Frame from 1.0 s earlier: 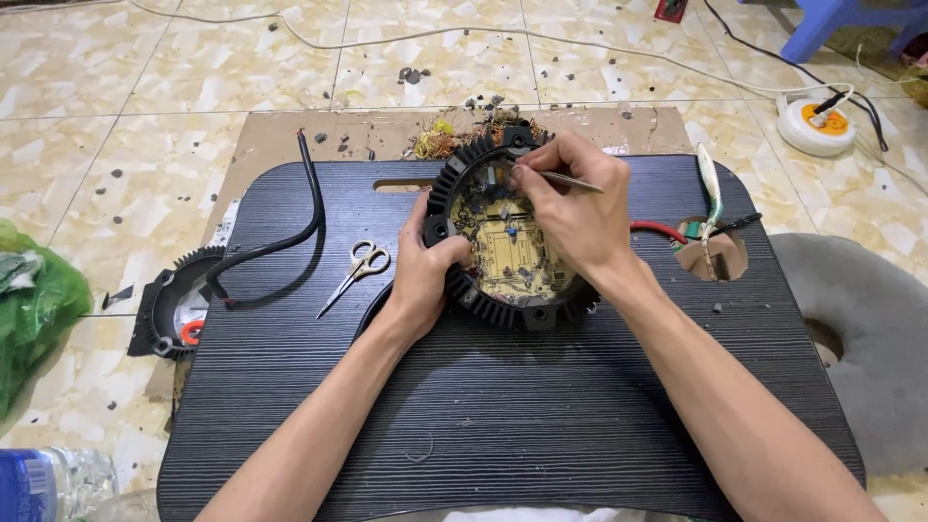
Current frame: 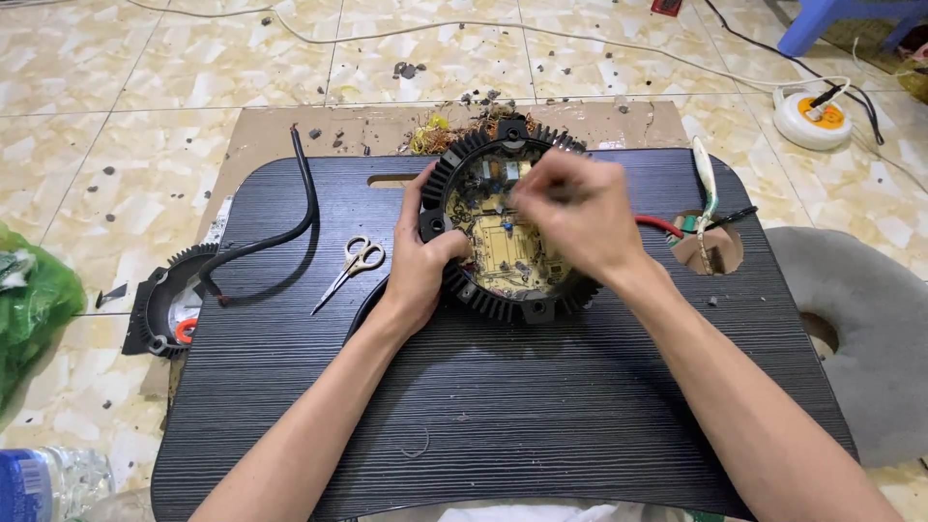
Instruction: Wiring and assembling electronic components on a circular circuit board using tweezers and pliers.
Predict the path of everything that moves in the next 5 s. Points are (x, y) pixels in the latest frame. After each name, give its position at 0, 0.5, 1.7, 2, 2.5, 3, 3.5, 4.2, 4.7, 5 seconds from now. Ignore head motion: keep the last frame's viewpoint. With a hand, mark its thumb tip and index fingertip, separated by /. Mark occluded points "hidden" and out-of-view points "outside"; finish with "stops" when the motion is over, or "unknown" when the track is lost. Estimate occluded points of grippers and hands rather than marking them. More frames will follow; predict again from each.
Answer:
metal tweezers: (548, 194) (575, 202) (548, 181) (550, 183) (554, 179) (549, 175) (555, 177) (541, 189) (543, 190) (559, 203)
left hand: (472, 250)/(445, 155) (482, 198)/(461, 185) (455, 229)/(459, 159) (460, 225)/(462, 159) (462, 231)/(462, 158) stops
right hand: (516, 199)/(517, 195) (532, 197)/(541, 187) (512, 192)/(517, 190) (515, 187)/(523, 186) (517, 187)/(524, 185) (511, 185)/(520, 184) (513, 178)/(520, 178) (504, 195)/(509, 194) (511, 195)/(512, 197) (522, 208)/(529, 212)

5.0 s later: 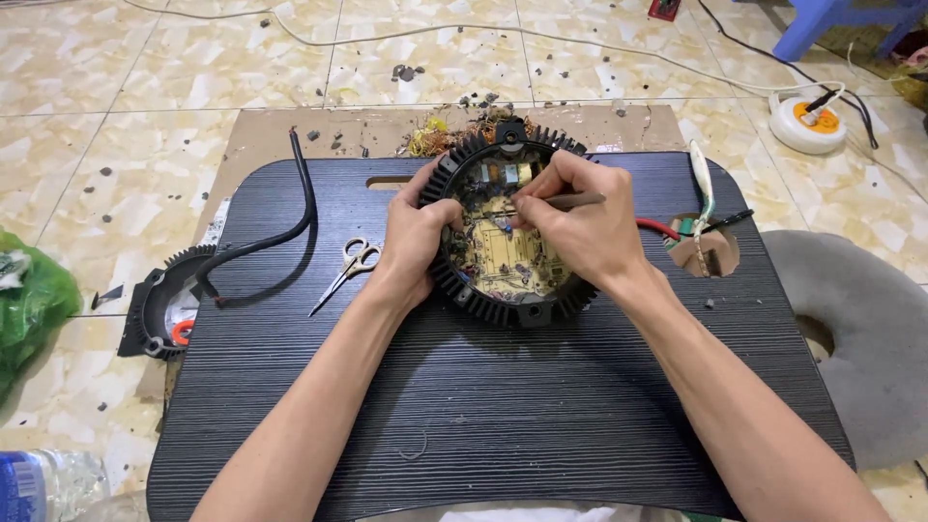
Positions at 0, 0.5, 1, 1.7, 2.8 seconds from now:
metal tweezers: (558, 203) (576, 200) (577, 205) (586, 202) (599, 186)
left hand: (465, 233)/(464, 161) (468, 218)/(447, 152) (465, 215)/(448, 158) (472, 214)/(456, 177) (462, 226)/(457, 184)
right hand: (521, 207)/(528, 212) (538, 193)/(554, 190) (544, 192)/(556, 194) (554, 186)/(564, 191) (549, 175)/(562, 180)

